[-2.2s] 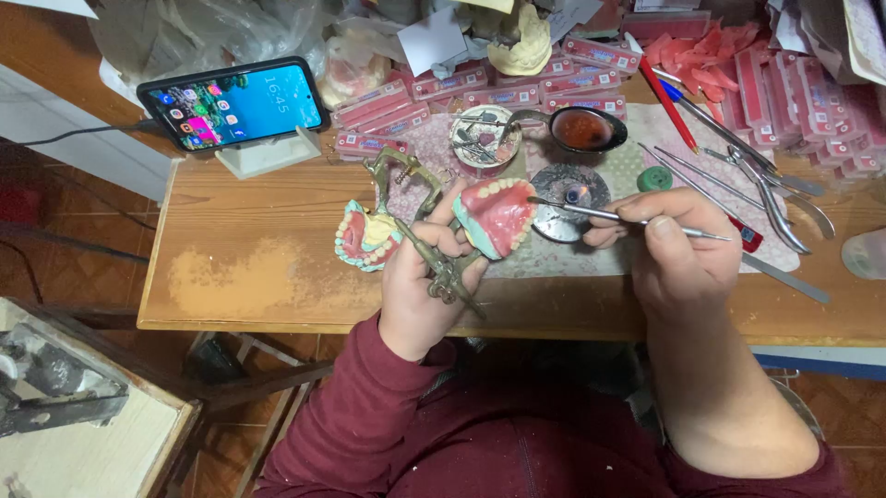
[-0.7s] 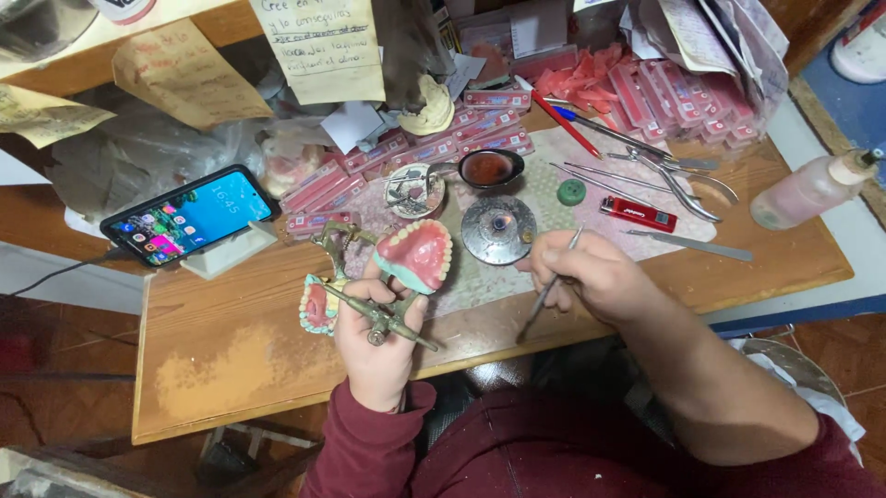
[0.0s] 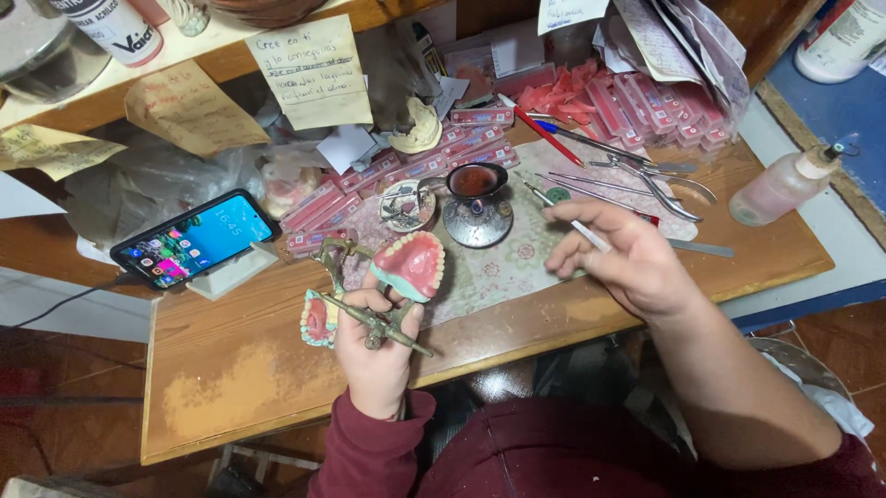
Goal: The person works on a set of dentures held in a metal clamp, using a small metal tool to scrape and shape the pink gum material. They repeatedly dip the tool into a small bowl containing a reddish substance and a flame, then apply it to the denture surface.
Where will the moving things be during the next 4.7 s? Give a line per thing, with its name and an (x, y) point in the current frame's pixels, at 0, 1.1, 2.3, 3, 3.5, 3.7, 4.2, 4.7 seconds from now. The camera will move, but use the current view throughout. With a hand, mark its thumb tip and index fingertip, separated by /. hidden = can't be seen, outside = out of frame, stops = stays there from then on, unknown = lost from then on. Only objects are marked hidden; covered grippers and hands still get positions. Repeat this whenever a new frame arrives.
slim metal wax spatula: (581, 228) (551, 247) stops
small piece of pink wax: hidden hidden hidden hidden hidden (566, 97) (526, 101) (567, 79)
right hand: (587, 253)/(557, 217) (586, 136)/(586, 138) (485, 121)/(484, 115) (574, 103)/(575, 100) (573, 100)/(579, 97) (566, 84)/(569, 101) (533, 107)/(523, 97) (556, 86)/(543, 93)

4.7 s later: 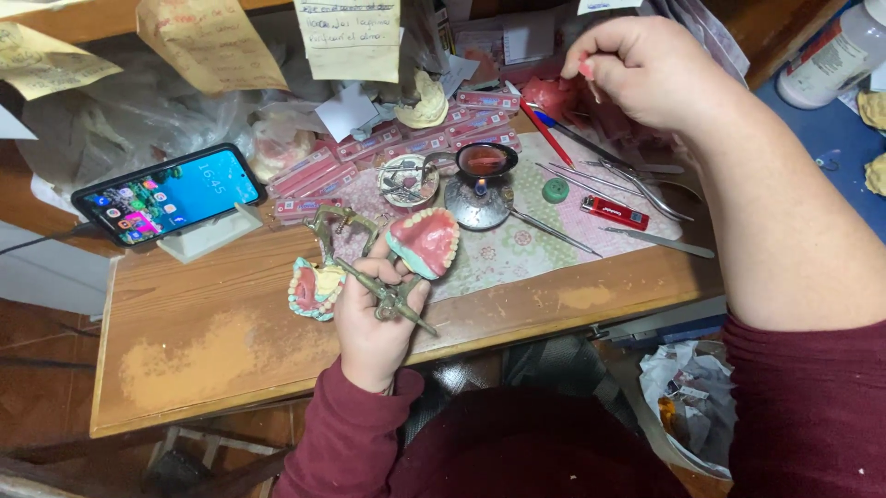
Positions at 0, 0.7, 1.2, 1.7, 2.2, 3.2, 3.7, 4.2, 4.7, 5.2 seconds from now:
slim metal wax spatula: (554, 232) (554, 232) (554, 232) (554, 232) (554, 232) (554, 232) (554, 232) (585, 237) (556, 193) (558, 197)
small piece of pink wax: (587, 69) (619, 83) (594, 109) (511, 138) (478, 165) (488, 159) stops
right hand: (585, 71)/(570, 77) (605, 91)/(594, 90) (593, 114)/(585, 99) (514, 143)/(512, 128) (478, 154)/(474, 146) (572, 104)/(566, 92) (569, 171)/(581, 161) (582, 248)/(564, 240) (551, 185)/(531, 186) (570, 186)/(549, 187)

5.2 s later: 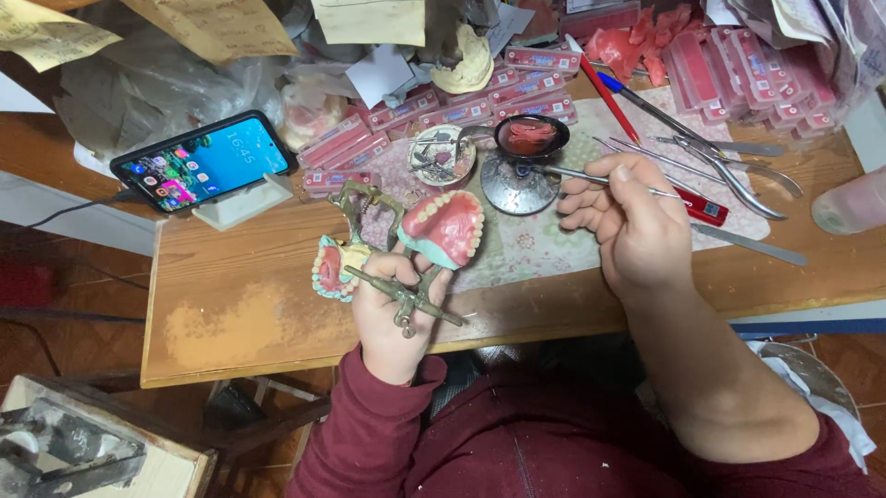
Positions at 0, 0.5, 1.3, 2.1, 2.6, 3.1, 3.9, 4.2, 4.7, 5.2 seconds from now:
slim metal wax spatula: (609, 181) (610, 181) (609, 178) (608, 179) (607, 179) (631, 154) (600, 204) (574, 232) (573, 243) (598, 205)
right hand: (624, 170)/(599, 169) (625, 169)/(599, 169) (629, 164)/(599, 166) (622, 167)/(597, 168) (614, 171)/(595, 170) (645, 138)/(615, 142) (628, 191)/(598, 203) (590, 231)/(572, 237) (591, 244)/(570, 244) (633, 199)/(605, 199)

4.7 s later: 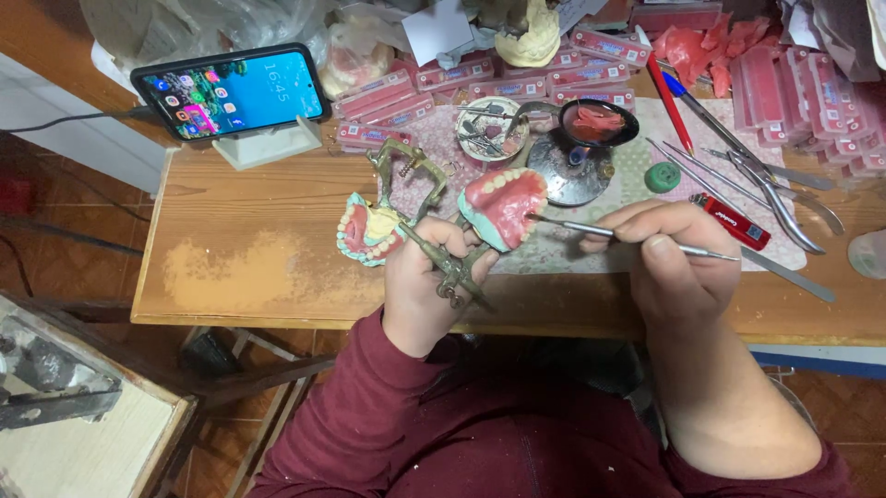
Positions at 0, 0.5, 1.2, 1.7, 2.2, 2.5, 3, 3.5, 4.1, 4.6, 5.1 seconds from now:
slim metal wax spatula: (633, 238) (672, 201) (645, 210) (622, 239) (621, 242) (624, 244) (613, 235) (649, 212) (688, 168) (626, 218) (619, 231)
right hand: (655, 241)/(630, 239) (716, 201)/(683, 196) (680, 206)/(647, 201) (641, 241)/(611, 237) (641, 247)/(613, 242) (649, 251)/(618, 242) (634, 244)/(608, 233) (675, 225)/(648, 207) (722, 165)/(688, 164) (648, 219)/(626, 220) (638, 236)/(616, 228)

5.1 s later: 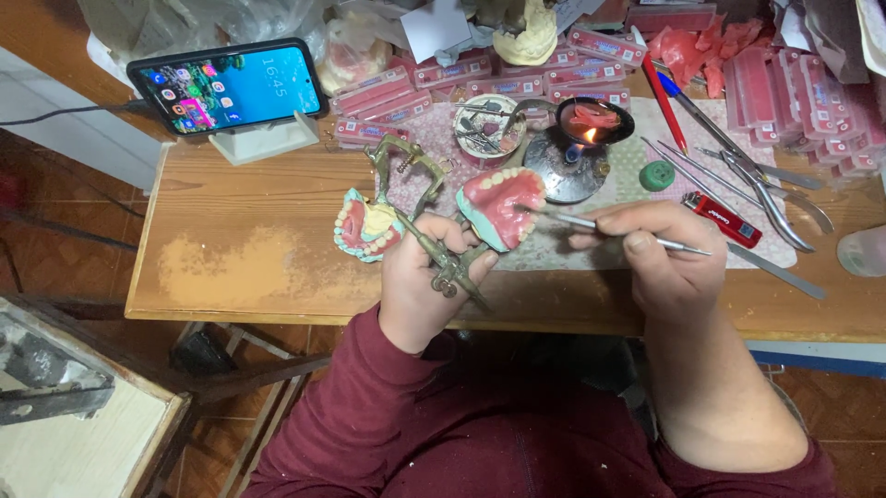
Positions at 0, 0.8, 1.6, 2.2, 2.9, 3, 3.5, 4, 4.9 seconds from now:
slim metal wax spatula: (613, 230) (637, 224) (667, 207) (625, 237) (630, 233) (627, 233) (676, 162) (598, 239) (612, 241)
right hand: (632, 235)/(610, 227) (665, 229)/(641, 224) (697, 204)/(664, 202) (646, 243)/(622, 235) (654, 240)/(634, 232) (650, 242)/(627, 237) (703, 151)/(674, 156) (625, 249)/(597, 237) (644, 255)/(613, 246)

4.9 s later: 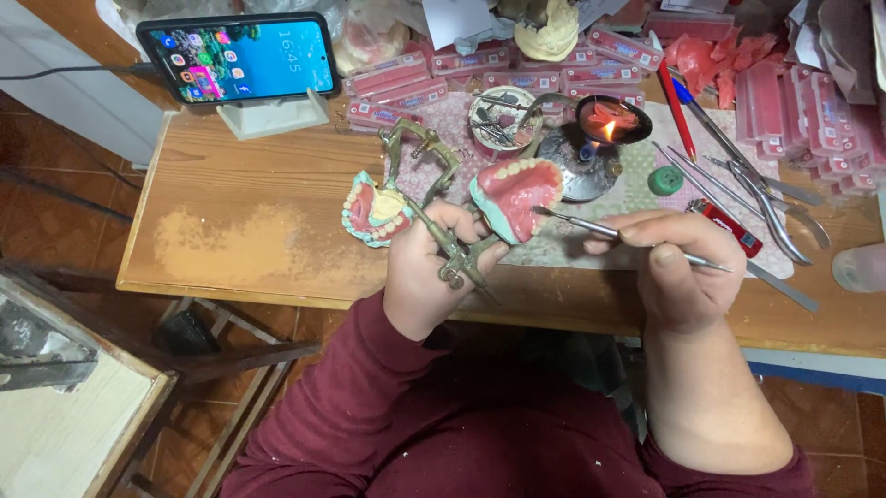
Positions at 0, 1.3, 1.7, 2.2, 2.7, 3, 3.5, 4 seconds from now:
slim metal wax spatula: (631, 239) (638, 217) (611, 226) (615, 245) (698, 183) (696, 178) (694, 182) (693, 185)
right hand: (664, 254)/(632, 244) (668, 225)/(636, 219) (640, 238)/(616, 231) (645, 256)/(613, 243) (746, 178)/(693, 176) (709, 164)/(673, 162) (712, 169)/(674, 166) (712, 171)/(671, 169)

